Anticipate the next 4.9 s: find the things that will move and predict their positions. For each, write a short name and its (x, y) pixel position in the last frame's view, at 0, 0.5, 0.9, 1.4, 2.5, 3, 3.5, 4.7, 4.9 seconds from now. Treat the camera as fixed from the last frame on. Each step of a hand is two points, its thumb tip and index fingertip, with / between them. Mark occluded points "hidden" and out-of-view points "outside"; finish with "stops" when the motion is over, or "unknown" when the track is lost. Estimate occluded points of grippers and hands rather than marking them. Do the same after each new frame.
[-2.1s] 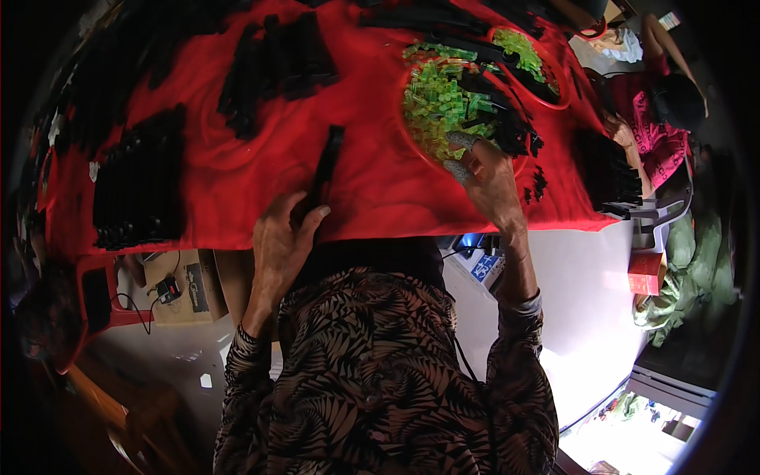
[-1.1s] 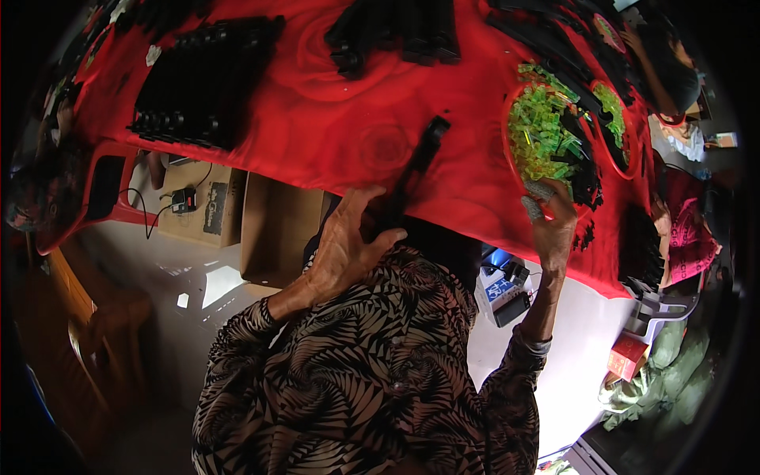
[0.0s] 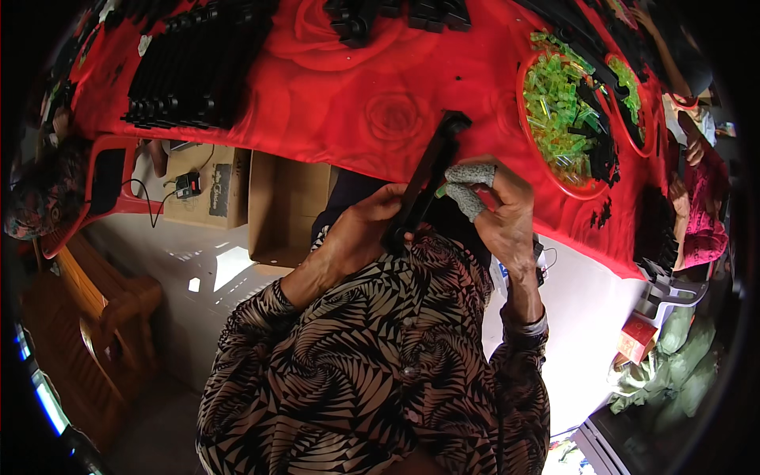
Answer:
long black plastic housing with notched end: (427, 178) (427, 172) (426, 172) (426, 173) (430, 172) (428, 173) (427, 169) (427, 166) (420, 193)
small translucent green vial: (441, 190) (421, 192) hidden hidden hidden hidden hidden hidden hidden
left hand: (398, 197)/(414, 193) (398, 191)/(417, 189) (398, 189)/(416, 189) (398, 192)/(412, 189) (399, 194)/(414, 189) (398, 194)/(411, 188) (395, 195)/(407, 190) (392, 183)/(405, 188) (393, 177)/(398, 200)
right hand: (453, 191)/(453, 173) (439, 194)/(436, 176) (441, 197)/(436, 180) (444, 209)/(442, 189) (434, 204)/(429, 178) (421, 208)/(419, 181) (413, 211)/(414, 187) (408, 221)/(402, 190) (449, 211)/(449, 180)

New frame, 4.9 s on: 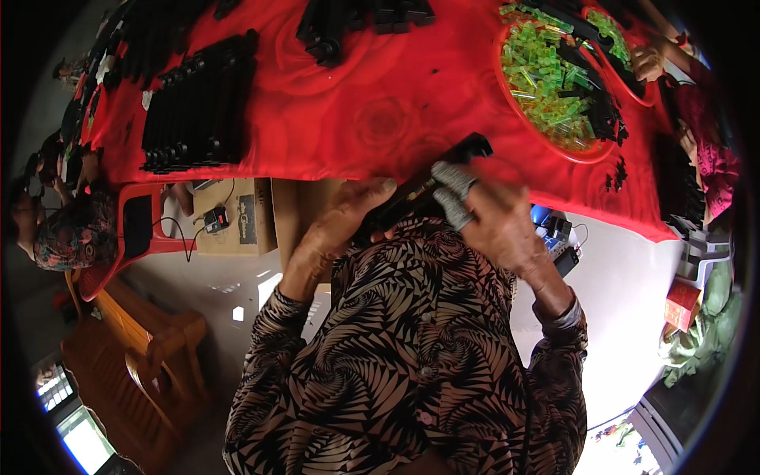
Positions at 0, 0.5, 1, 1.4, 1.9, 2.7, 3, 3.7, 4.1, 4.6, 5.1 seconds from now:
long black plastic housing with notched end: (419, 190) (418, 159) (426, 151) (412, 148) (411, 146) (454, 158) (450, 158) (450, 159) (451, 157) (465, 162) (437, 176)
left hand: (391, 180)/(403, 201) (417, 157)/(401, 160) (410, 146)/(398, 136) (386, 168)/(387, 151) (384, 164)/(391, 153) (422, 176)/(432, 163) (435, 174)/(443, 164) (432, 173)/(441, 166) (434, 169)/(439, 165) (439, 173)/(441, 153) (415, 155)/(440, 185)
right hand: (450, 202)/(442, 171) (453, 185)/(445, 158) (442, 183)/(422, 157) (443, 171)/(421, 148) (443, 164)/(417, 139) (484, 194)/(471, 151) (481, 193)/(465, 148) (481, 191)/(467, 151) (480, 185)/(465, 153) (471, 195)/(467, 171) (481, 193)/(477, 167)

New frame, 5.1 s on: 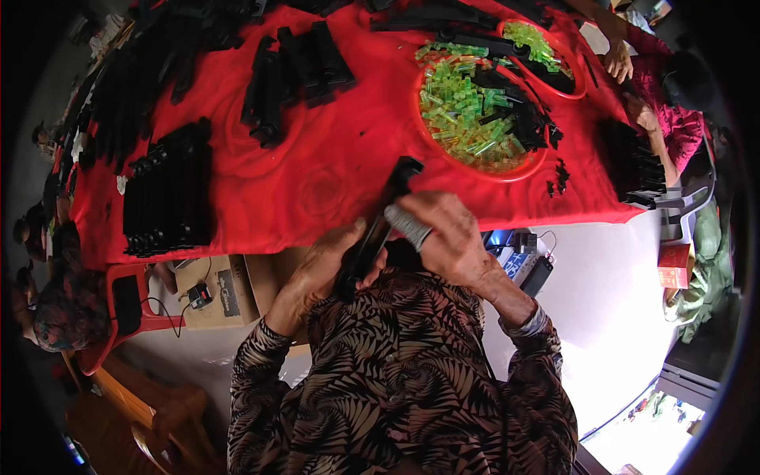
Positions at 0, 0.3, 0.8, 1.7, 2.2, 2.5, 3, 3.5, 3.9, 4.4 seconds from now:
long black plastic housing with notched end: (376, 230) (354, 216) (357, 215) (359, 210) (369, 246) stops
small flat black plastic strip: hidden (496, 119) (492, 121) (479, 139) (381, 233) (375, 245) stops
left hand: (354, 215)/(384, 237) (333, 209)/(367, 216) (337, 213)/(366, 216) (338, 209)/(373, 211) (353, 240)/(384, 252) (357, 242)/(385, 251) (357, 241)/(385, 252) (357, 240)/(381, 253) stops
right hand: (419, 236)/(407, 214) (521, 137)/(520, 124) (514, 131)/(511, 119) (509, 143)/(507, 125) (417, 214)/(384, 186) (400, 220)/(373, 192) (391, 225)/(368, 199) (392, 230)/(364, 197) (391, 229)/(370, 196) (394, 224)/(371, 193)

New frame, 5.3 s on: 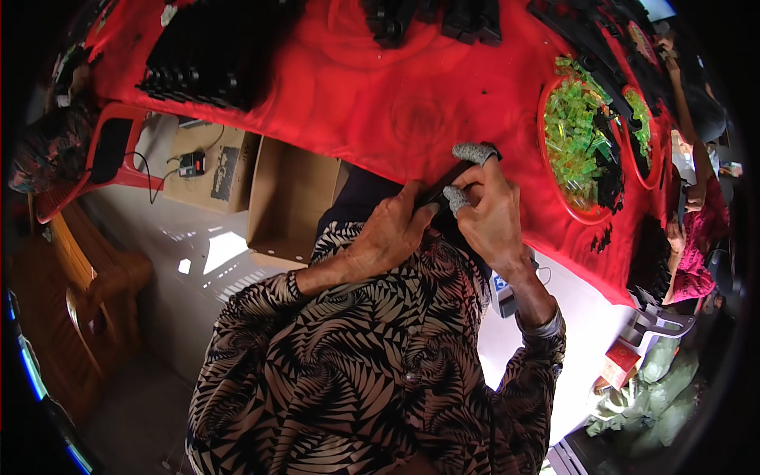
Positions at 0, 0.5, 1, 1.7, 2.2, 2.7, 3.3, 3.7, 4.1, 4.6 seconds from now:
long black plastic housing with notched end: (437, 191) (434, 188) (442, 189) (459, 204) (451, 202) (444, 199) (461, 219) (462, 224) (451, 222) (445, 230)
left hand: (429, 211)/(421, 195) (425, 206)/(419, 194) (423, 204)/(419, 199) (437, 217)/(427, 220) (436, 210)/(434, 217) (435, 205)/(430, 216) (447, 225)/(441, 228) (441, 231)/(440, 231) (435, 229)/(436, 214) (434, 240)/(432, 228)
right hand: (466, 196)/(462, 154) (453, 198)/(457, 162) (483, 190)/(486, 165) (491, 181)/(509, 169) (478, 176)/(494, 163) (467, 174)/(483, 163) (490, 202)/(511, 189) (494, 203)/(512, 194) (470, 234)/(480, 214) (482, 247)/(479, 228)

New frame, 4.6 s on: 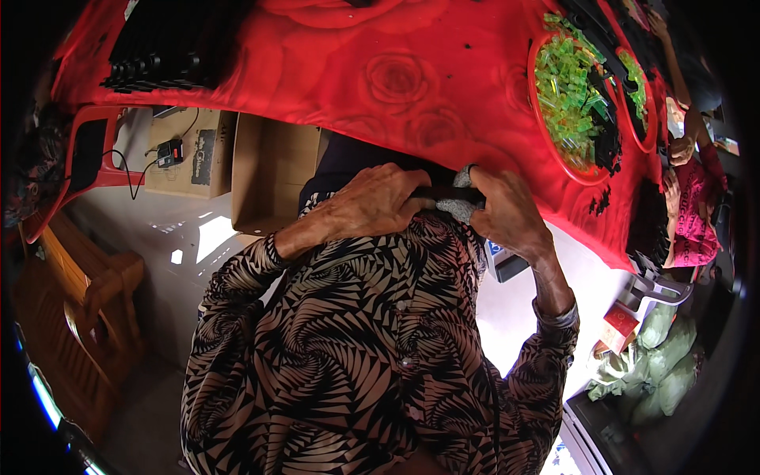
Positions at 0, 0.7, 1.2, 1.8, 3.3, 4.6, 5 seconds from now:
long black plastic housing with notched end: (435, 194) (428, 202) (458, 184) (468, 173) (441, 147) (438, 194) (407, 179)
left hand: (423, 205)/(420, 193) (409, 210)/(416, 198) (429, 194)/(432, 184) (451, 184)/(454, 177) (425, 157)/(435, 157) (419, 210)/(454, 177) (391, 100)/(403, 116)
right hand: (476, 210)/(471, 190) (469, 219)/(461, 202) (476, 176)/(481, 154) (484, 131)/(496, 139) (440, 198)/(471, 127) (446, 214)/(444, 175) (405, 191)/(414, 172)

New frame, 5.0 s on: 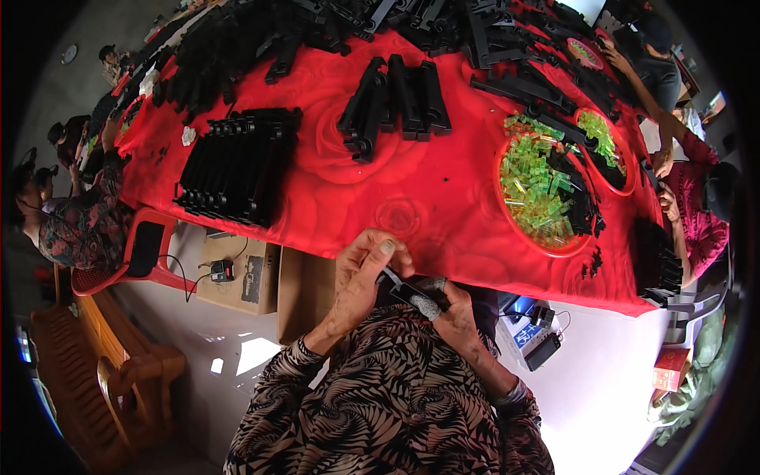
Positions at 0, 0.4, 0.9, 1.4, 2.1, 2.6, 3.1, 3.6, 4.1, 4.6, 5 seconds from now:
long black plastic housing with notched end: (411, 291) (404, 293) (409, 295) (413, 288) (390, 259) (445, 243) (457, 246) (460, 255) (461, 254) (437, 238) (422, 234)
left hand: (387, 240)/(398, 248) (395, 242)/(400, 257) (409, 247)/(414, 259) (417, 249)/(420, 258) (308, 197)/(323, 201) (363, 224)/(393, 220) (433, 273)/(445, 290) (431, 275)/(437, 290) (431, 281)/(436, 291) (406, 260)/(423, 284) (389, 244)/(423, 278)
right hand: (415, 301)/(420, 286) (410, 309)/(407, 295) (415, 307)/(411, 294) (418, 298)/(414, 293) (450, 291)/(451, 270) (476, 254)/(455, 231) (471, 240)/(451, 225) (466, 252)/(446, 239) (471, 254)/(438, 241) (456, 252)/(451, 236) (447, 263)/(467, 233)

